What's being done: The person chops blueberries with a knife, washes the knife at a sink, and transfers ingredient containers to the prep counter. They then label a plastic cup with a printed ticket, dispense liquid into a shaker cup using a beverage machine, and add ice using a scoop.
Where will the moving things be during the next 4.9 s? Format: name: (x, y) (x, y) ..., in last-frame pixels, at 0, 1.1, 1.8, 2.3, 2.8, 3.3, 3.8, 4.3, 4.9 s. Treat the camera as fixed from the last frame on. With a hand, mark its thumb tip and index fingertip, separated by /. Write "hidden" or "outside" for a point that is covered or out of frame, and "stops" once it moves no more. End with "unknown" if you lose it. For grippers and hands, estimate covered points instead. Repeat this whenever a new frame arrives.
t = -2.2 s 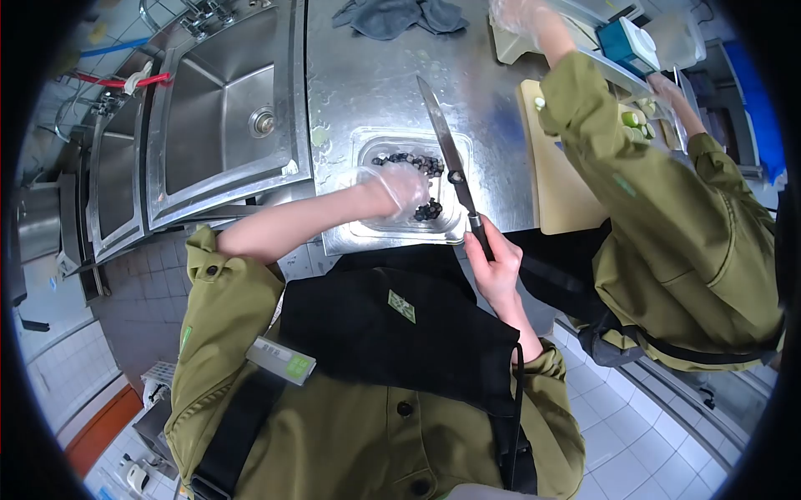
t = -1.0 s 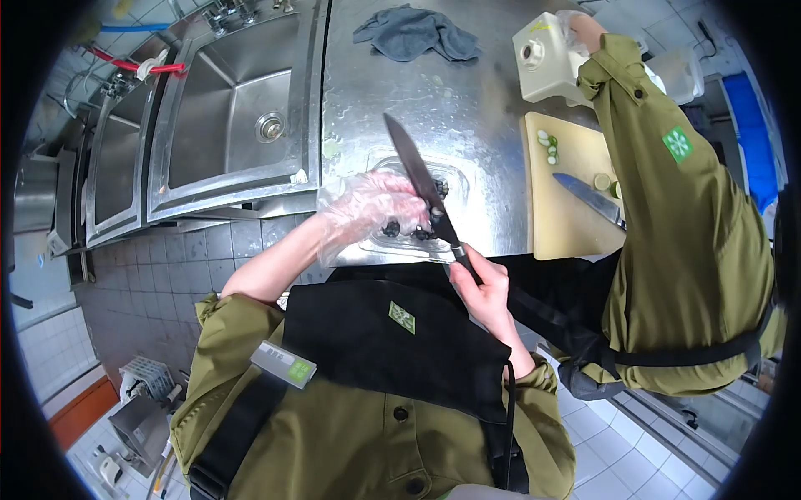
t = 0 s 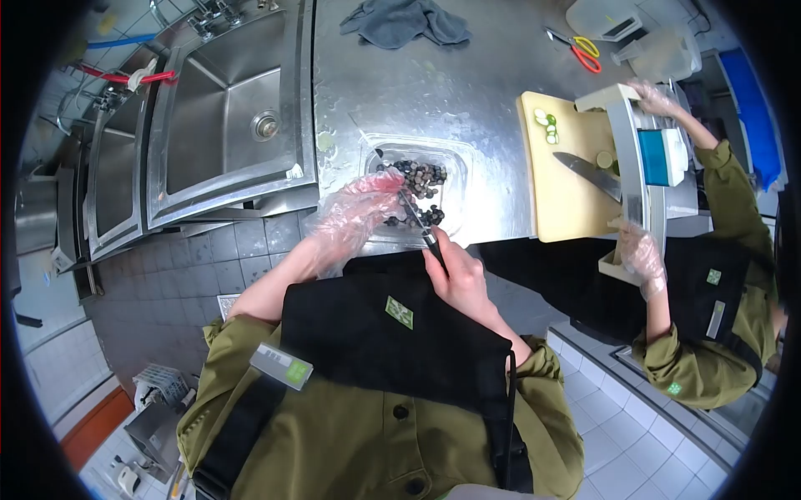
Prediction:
kitchen knife with black handle: (412, 209) (486, 210) (454, 211) (454, 212) (439, 203) (460, 204) (485, 207) (471, 204) (466, 201)
left hand: (388, 195)/(393, 182) (451, 226)/(460, 220) (438, 228)/(443, 222) (434, 224)/(440, 211) (424, 213)/(432, 204) (430, 254)/(448, 251) (432, 222)/(442, 225) (437, 239)/(439, 237) (441, 255)/(442, 246)
right hand: (428, 255)/(437, 228) (490, 283)/(496, 264) (473, 292)/(472, 268) (474, 289)/(477, 264) (462, 274)/(474, 249) (475, 270)/(481, 248) (488, 275)/(493, 255) (480, 271)/(484, 251) (474, 268)/(479, 249)

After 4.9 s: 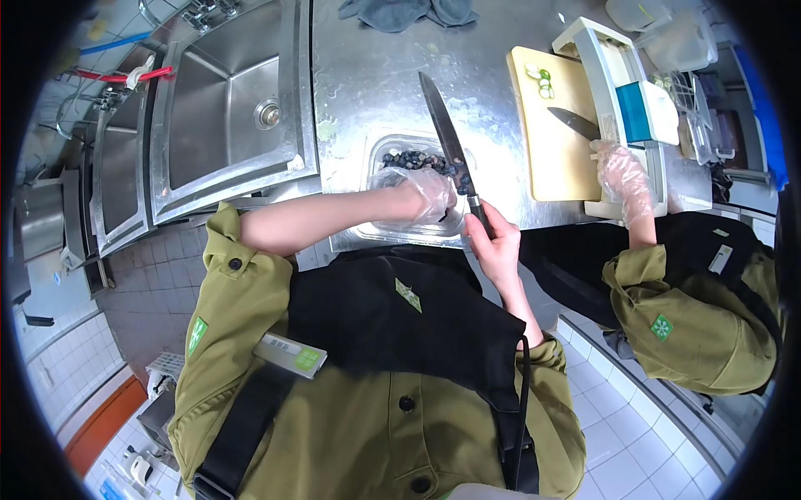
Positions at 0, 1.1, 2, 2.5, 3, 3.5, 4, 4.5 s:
kitchen knife with black handle: (456, 157) (452, 256) (451, 270) (434, 300) (462, 256) (462, 254) (466, 245) (468, 240)
left hand: (437, 214)/(438, 206) (432, 263)/(441, 251) (429, 280)/(437, 266) (416, 286)/(426, 276) (423, 261)/(436, 243) (415, 271)/(410, 266) (414, 271)/(411, 268) (408, 251)/(416, 250)
right hand: (467, 220)/(471, 203) (469, 318)/(475, 299) (464, 328)/(469, 309) (445, 334)/(457, 315) (469, 310)/(481, 295) (471, 307)/(479, 290) (473, 301)/(479, 284) (474, 299)/(481, 281)

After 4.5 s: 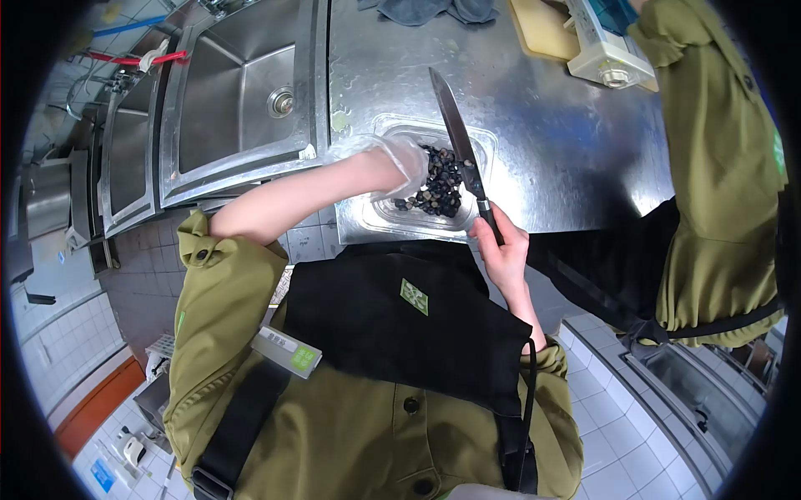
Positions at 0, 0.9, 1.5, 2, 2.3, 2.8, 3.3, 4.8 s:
kitchen knife with black handle: (466, 156) (461, 143) (463, 134) (433, 128) (434, 128) (439, 112) (428, 104) (432, 128)
clear container of blueberries: (428, 176) (428, 176) (428, 176) (428, 176) (428, 176) (428, 176) (428, 176) (407, 154)
left hand: (403, 175)/(412, 178) (420, 199)/(418, 197) (412, 167)/(429, 165) (404, 117)/(416, 108) (401, 123)/(411, 115) (412, 126)/(426, 120) (395, 99)/(406, 90) (386, 163)/(383, 160)
right hand: (477, 222)/(484, 204) (474, 212)/(481, 194) (475, 202)/(482, 183) (459, 197)/(463, 176) (459, 198)/(461, 177) (461, 184)/(465, 160) (455, 174)/(461, 149) (452, 184)/(457, 166)

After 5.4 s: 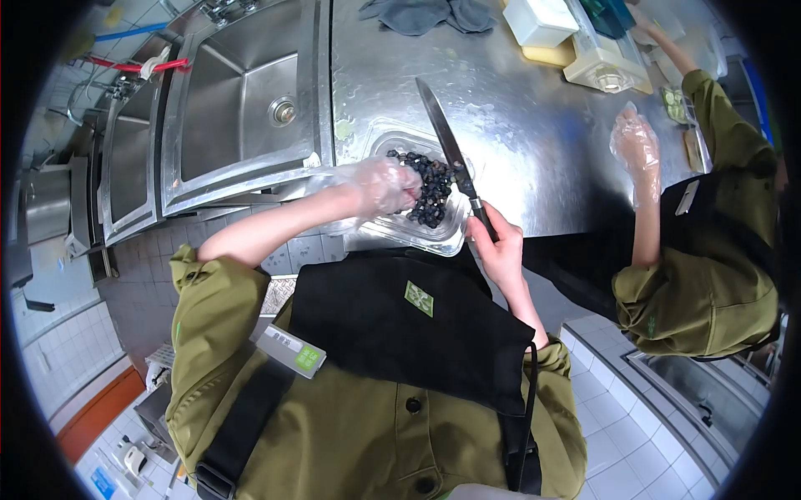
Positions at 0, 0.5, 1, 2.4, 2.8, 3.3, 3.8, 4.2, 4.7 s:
kitchen knife with black handle: (456, 161) (454, 158) (457, 158) (462, 201) (445, 258) (468, 249) (320, 29) (251, 13) (262, 48)
left hand: (412, 202)/(408, 194) (412, 180)/(424, 174) (403, 184)/(410, 181) (411, 172)/(440, 192) (383, 127)/(410, 150) (411, 198)/(407, 195) (212, 69)/(219, 75) (173, 55)/(178, 52) (218, 50)/(224, 50)
right hand: (471, 222)/(476, 205) (468, 220)/(472, 201) (473, 220)/(476, 202) (461, 253)/(434, 254) (448, 323)/(436, 319) (459, 333)/(474, 320) (279, 66)/(300, 48) outside (255, 33)/(266, 35)

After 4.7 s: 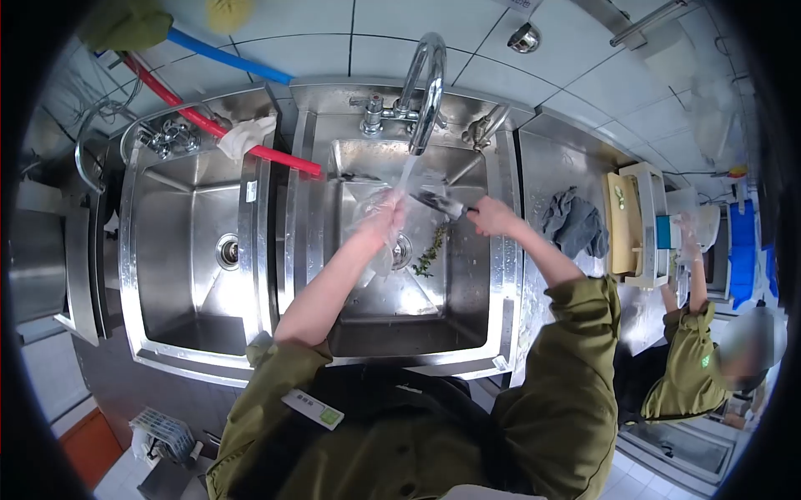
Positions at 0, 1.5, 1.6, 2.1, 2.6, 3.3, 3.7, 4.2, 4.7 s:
kitchen knife with black handle: (432, 200) (407, 189) (413, 181) (666, 106) outside (655, 37) stops
clear container of blueberries: (567, 381) (567, 381) (567, 381) (567, 381) (567, 381) (567, 381) (567, 381) (567, 381) (580, 396)
chrome faucet handle: (437, 120) (437, 120) (437, 120) (437, 120) (437, 120) (430, 122) (436, 137) stops
left hand: (401, 195)/(404, 196) (361, 201)/(362, 202) (362, 200)/(362, 202) (379, 169)/(379, 183) (394, 182)/(393, 179) (376, 255)/(379, 247) (411, 241)/(409, 234) (557, 376)/(539, 363) (552, 409)/(556, 404)
right hand: (470, 212)/(477, 218) (442, 192)/(434, 201) (453, 188)/(446, 201) (691, 138)/(695, 133) outside (443, 123)/(444, 128) (395, 279)/(403, 263) (525, 456)/(533, 448) (568, 465)/(567, 461)

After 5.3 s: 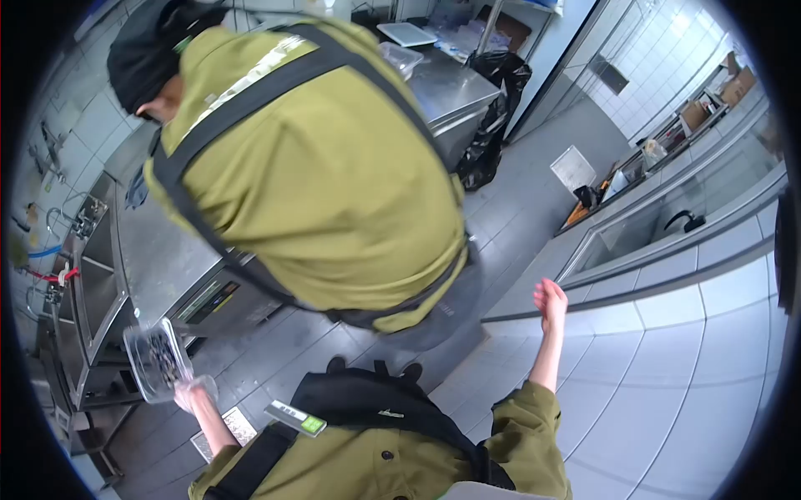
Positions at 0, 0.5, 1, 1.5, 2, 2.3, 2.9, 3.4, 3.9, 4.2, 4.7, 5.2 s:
clear container of blueberries: (159, 360) (242, 433) (340, 495) (318, 468) (245, 461) (200, 464) (130, 458) (107, 479) hidden hidden hidden hidden
clear lidded container of yellowish jelly with ladle: (398, 60) (398, 60) (399, 53) (455, 70) (545, 175) (496, 317) (117, 411) hidden hidden hidden hidden hidden
left hand: (187, 376)/(189, 385) (275, 438)/(275, 439) (340, 453)/(342, 456) (342, 458)/(346, 463) (270, 473)/(270, 473) (222, 482)/(220, 481) (148, 476)/(148, 473) (120, 490)/(120, 489) unknown
right hand: (547, 281)/(543, 280) (440, 117)/(442, 121) (396, 65)/(399, 70) (468, 87)/(468, 90) (564, 197)/(559, 194) (532, 333)/(532, 324) (143, 394)/(148, 386) (79, 437)/(80, 436) unknown

